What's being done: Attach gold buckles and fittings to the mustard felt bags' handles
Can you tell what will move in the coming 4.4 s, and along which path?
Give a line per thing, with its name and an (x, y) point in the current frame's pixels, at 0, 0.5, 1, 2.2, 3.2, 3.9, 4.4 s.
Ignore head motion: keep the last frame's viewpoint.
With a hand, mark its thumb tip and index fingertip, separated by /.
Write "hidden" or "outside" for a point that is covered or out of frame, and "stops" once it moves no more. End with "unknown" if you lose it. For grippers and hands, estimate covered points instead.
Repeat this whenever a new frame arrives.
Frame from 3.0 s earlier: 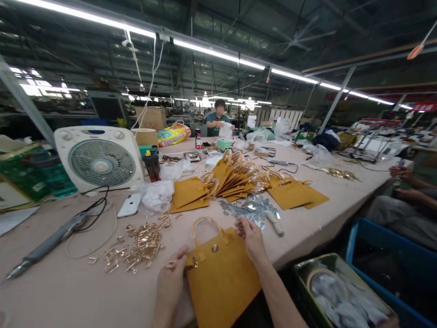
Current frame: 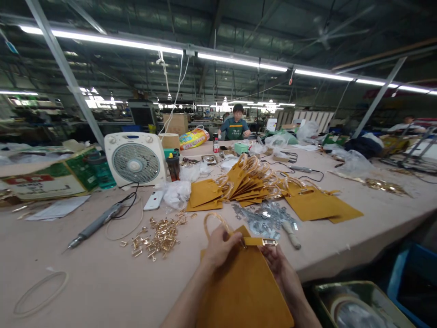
mustard felt bag panel with handle and strap: (242, 287) (225, 294) (227, 291) (235, 268) (231, 270) (225, 279) (226, 273)
left hand: (241, 233)/(234, 236) (204, 216)/(212, 239) (191, 229)/(204, 227) (227, 253)/(223, 236) (227, 252)/(223, 236) (246, 250)/(242, 242) (244, 244)/(245, 241)
right hand: (277, 245)/(262, 245) (266, 260)/(235, 267) (255, 249)/(254, 232) (281, 233)/(278, 228) (276, 235)/(273, 233) stops

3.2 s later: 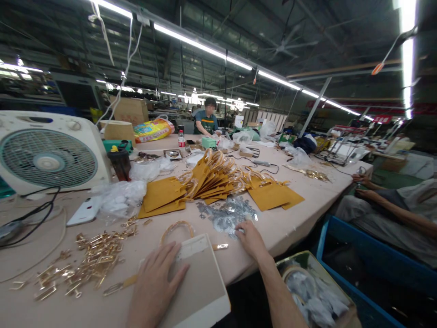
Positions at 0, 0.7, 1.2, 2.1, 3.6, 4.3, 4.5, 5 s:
mustard felt bag panel with handle and strap: (188, 285) (179, 299) (181, 291) (181, 297) (183, 287) (174, 310) (178, 303) (169, 309)
small silver backing plate: hidden (239, 229) (237, 229) (207, 247) (204, 245) stops
small silver backing plate: hidden hidden hidden hidden (247, 224) (224, 239) (202, 238) (176, 256)
left hand: (184, 265)/(180, 245) (206, 257)/(202, 248) (205, 250)/(205, 246) (206, 255)/(202, 245) (208, 251)/(203, 239) (170, 283)/(166, 261) (170, 281)/(167, 264) (169, 265)/(170, 262)
right hand: (239, 232)/(236, 230) (236, 231)/(237, 231) (238, 229)/(236, 228) (210, 238)/(209, 236) (247, 227)/(244, 226) (224, 241)/(229, 238) (198, 243)/(200, 240) (176, 257)/(176, 255)

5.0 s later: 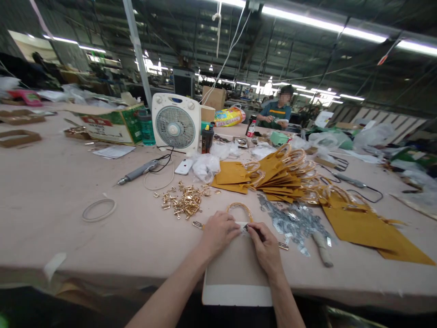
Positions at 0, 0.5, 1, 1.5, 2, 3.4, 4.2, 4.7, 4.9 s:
mustard felt bag panel with handle and strap: (238, 264) (240, 262) (237, 263) (237, 262) (236, 262) (250, 258) (247, 265) (249, 262) (251, 263)
small silver backing plate: hidden hidden hidden hidden hidden (311, 248) (317, 252) (310, 266) hidden
left hand: (241, 232)/(241, 230) (241, 225)/(238, 230) (243, 241)/(243, 225) (242, 242)/(242, 225) (243, 241)/(242, 225) (246, 235)/(244, 221) (232, 239)/(227, 221) (237, 241)/(229, 223) (238, 241)/(230, 224)
right hand: (250, 229)/(247, 227) (253, 227)/(249, 227) (252, 228)/(248, 230) (247, 228)/(243, 230) (245, 228)/(240, 230) (311, 250)/(312, 244) (325, 257)/(321, 252) (326, 283)/(322, 270) (312, 271)/(306, 258)

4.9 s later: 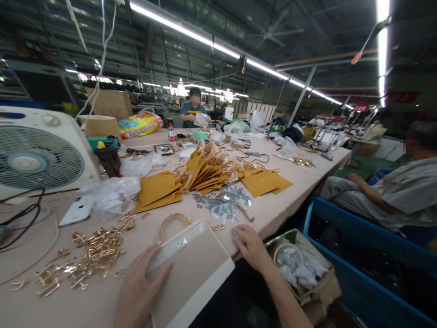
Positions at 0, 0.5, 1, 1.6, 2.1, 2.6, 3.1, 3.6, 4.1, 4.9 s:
mustard felt bag panel with handle and strap: (189, 272) (189, 268) (193, 266) (191, 268) (192, 271) (191, 268) (190, 270) (188, 270) (189, 277) (182, 284)
small silver backing plate: hidden hidden hidden hidden hidden hidden (229, 218) (222, 219) (223, 222) (148, 265)
left hand: (168, 262)/(159, 249) (169, 263)/(160, 249) (171, 261)/(162, 250) (173, 261)/(165, 250) (173, 260)/(165, 251) (167, 263)/(162, 253) (165, 263)/(161, 253) (163, 263)/(158, 251) (159, 280)/(153, 256) (147, 279)/(148, 270)
right hand: (236, 238)/(231, 230) (245, 250)/(237, 240) (262, 243)/(255, 240) (268, 249)/(264, 246) (283, 272)/(281, 270) (271, 270)/(272, 272) (229, 221)/(228, 218) (224, 221)/(223, 219) (222, 225)/(226, 221) (149, 261)/(146, 260)

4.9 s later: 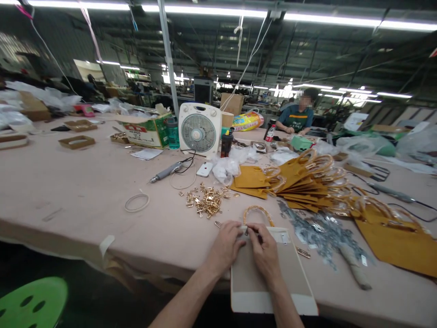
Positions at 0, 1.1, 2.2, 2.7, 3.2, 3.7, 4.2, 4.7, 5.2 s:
hand tool with tape-wrapped handle: (355, 268) (355, 268) (355, 268) (355, 268) (355, 268) (355, 268) (349, 257) (329, 250) (306, 248)
left hand: (243, 241)/(246, 236) (247, 246)/(247, 229) (239, 241)/(242, 227) (237, 240)/(242, 225) (240, 230)/(244, 224) (279, 257)/(290, 244) (290, 260)/(290, 241) (289, 255)/(290, 240) (286, 253)/(289, 238)
right hand: (251, 231)/(247, 228) (249, 232)/(244, 229) (243, 231)/(239, 229) (249, 231)/(247, 225) (285, 244)/(277, 237) (351, 272)/(338, 263) (345, 252)/(356, 250) (351, 236)/(329, 231) (331, 236)/(321, 247)

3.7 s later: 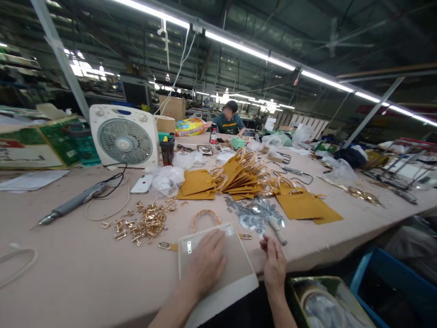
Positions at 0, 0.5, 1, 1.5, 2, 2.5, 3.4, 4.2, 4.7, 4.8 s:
hand tool with tape-wrapped handle: (278, 231) (274, 227) (259, 229) (245, 234) (240, 236) (236, 233) (235, 222) (234, 225) (233, 226) (237, 222)
left hand: (221, 256)/(229, 239) (232, 253)/(231, 236) (230, 250)/(230, 234) (228, 248)/(229, 233) (229, 244)/(228, 227) (231, 241)/(228, 228) (231, 244)/(224, 224) (228, 243)/(223, 227) (232, 242)/(222, 228) (232, 243)/(222, 227)
right hand: (271, 242)/(265, 237) (269, 227)/(276, 221) (267, 214)/(255, 215) (256, 219)/(251, 231) (249, 224)/(241, 235) (241, 220)/(234, 231) (234, 203)/(231, 213) unknown

